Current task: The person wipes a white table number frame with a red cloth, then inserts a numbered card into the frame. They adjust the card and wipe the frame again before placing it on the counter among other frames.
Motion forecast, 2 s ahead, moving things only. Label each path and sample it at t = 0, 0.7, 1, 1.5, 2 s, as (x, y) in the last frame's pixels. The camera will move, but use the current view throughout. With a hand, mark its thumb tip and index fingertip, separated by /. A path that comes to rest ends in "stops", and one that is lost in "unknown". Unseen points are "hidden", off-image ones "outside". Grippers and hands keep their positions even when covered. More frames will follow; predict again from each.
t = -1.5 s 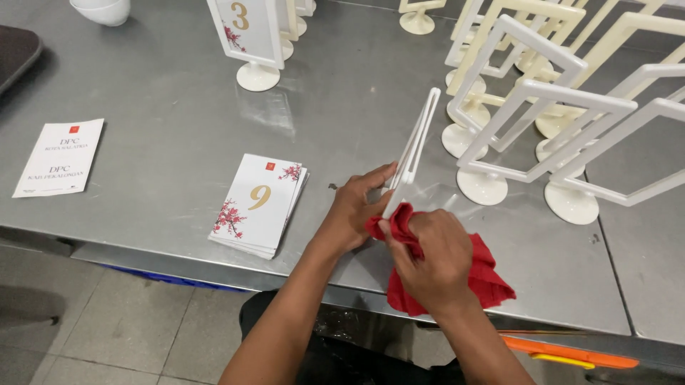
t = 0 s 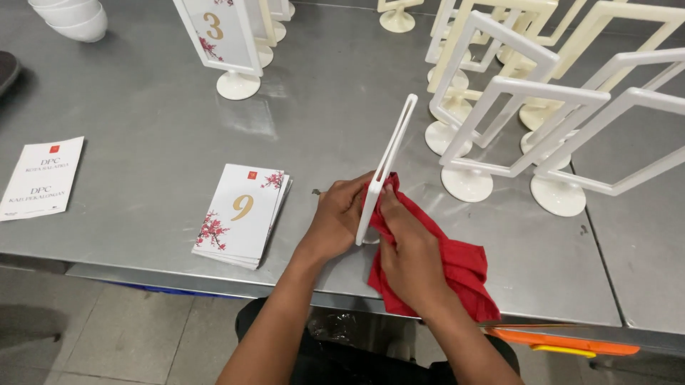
red cloth: (441, 262) (476, 269) (457, 251) (469, 264) (455, 264)
left hand: (376, 182)/(400, 174) (386, 190)/(384, 172) stops
right hand: (387, 230)/(379, 196) (429, 221)/(417, 194) (391, 230)/(384, 222) (409, 273)/(386, 236) (382, 247)/(379, 219)

